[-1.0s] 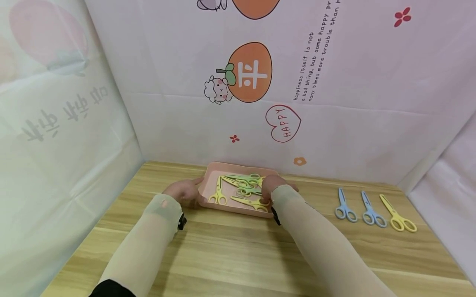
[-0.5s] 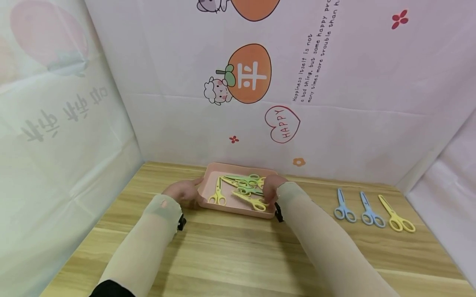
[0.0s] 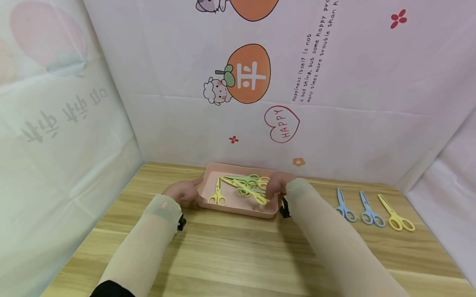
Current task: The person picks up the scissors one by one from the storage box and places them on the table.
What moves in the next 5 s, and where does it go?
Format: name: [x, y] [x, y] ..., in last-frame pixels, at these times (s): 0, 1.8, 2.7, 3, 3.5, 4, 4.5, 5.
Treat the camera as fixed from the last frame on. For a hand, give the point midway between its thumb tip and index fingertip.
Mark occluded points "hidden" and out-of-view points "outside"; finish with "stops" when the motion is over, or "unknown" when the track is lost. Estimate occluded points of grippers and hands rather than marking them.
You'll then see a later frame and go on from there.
yellow scissors: [254, 195] [312, 200] [317, 201] stops
right hand: [275, 197] [327, 197] [320, 200] [323, 200] [312, 185] [242, 190] [228, 205] [238, 196]

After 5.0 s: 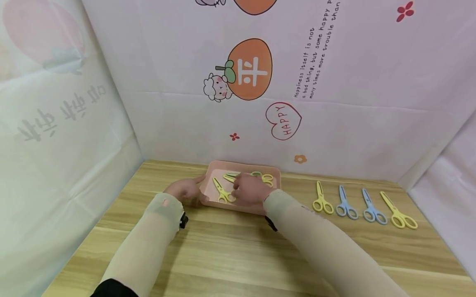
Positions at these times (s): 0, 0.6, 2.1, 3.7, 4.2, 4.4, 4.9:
yellow scissors: [222, 191] [222, 191] [235, 177] [298, 195] stops
right hand: [239, 194] [241, 195] [255, 180] [312, 192] [304, 195] [305, 195] [285, 175]

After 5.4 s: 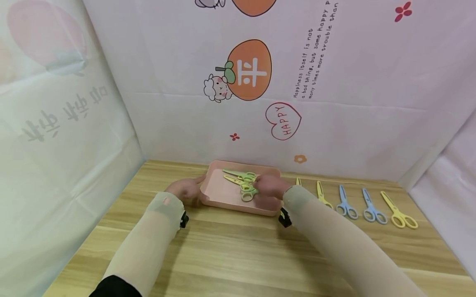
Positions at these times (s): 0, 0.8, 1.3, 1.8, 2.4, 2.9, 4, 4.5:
green scissors: [250, 193] [245, 194] [246, 195] [253, 194] [290, 201] [286, 235] [329, 246] [371, 250]
right hand: [258, 186] [258, 197] [263, 200] [268, 195] [305, 208] [303, 239] [332, 254] [374, 257]

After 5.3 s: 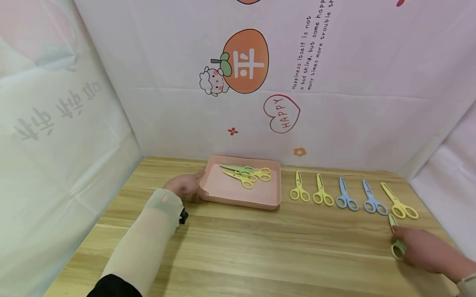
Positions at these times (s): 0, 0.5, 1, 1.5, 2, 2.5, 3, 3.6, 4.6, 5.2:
green scissors: [240, 169] [240, 169] [240, 169] [240, 169] [240, 169] [243, 174] [246, 180] [246, 182] [246, 184] [282, 164]

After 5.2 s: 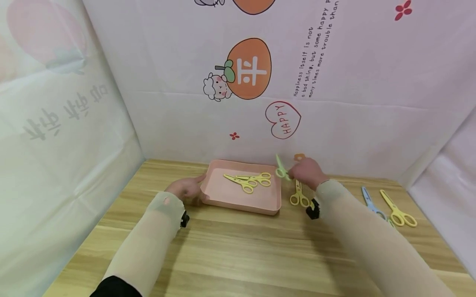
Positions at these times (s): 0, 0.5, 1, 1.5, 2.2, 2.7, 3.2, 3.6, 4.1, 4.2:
green scissors: [283, 169] [291, 209] [293, 232] [293, 233] [331, 244] [358, 248] [364, 243] stops
right hand: [298, 179] [312, 209] [314, 234] [300, 239] [337, 254] [366, 257] [374, 251] [372, 248] [372, 238] [371, 237]

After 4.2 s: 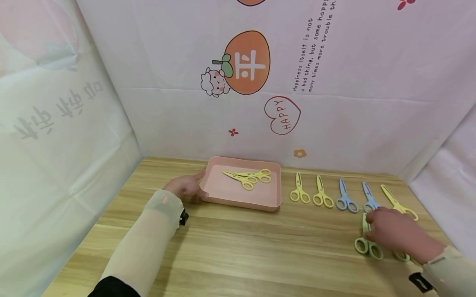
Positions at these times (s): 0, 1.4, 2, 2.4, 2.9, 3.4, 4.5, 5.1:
green scissors: [367, 238] [354, 228] stops
yellow scissors: [242, 179] [242, 179] [242, 179] [243, 179] [242, 183] [244, 183] [268, 168] [309, 190]
right hand: [373, 234] [351, 217] [258, 191] [253, 196] [257, 189] [264, 186] [280, 176] [322, 198]

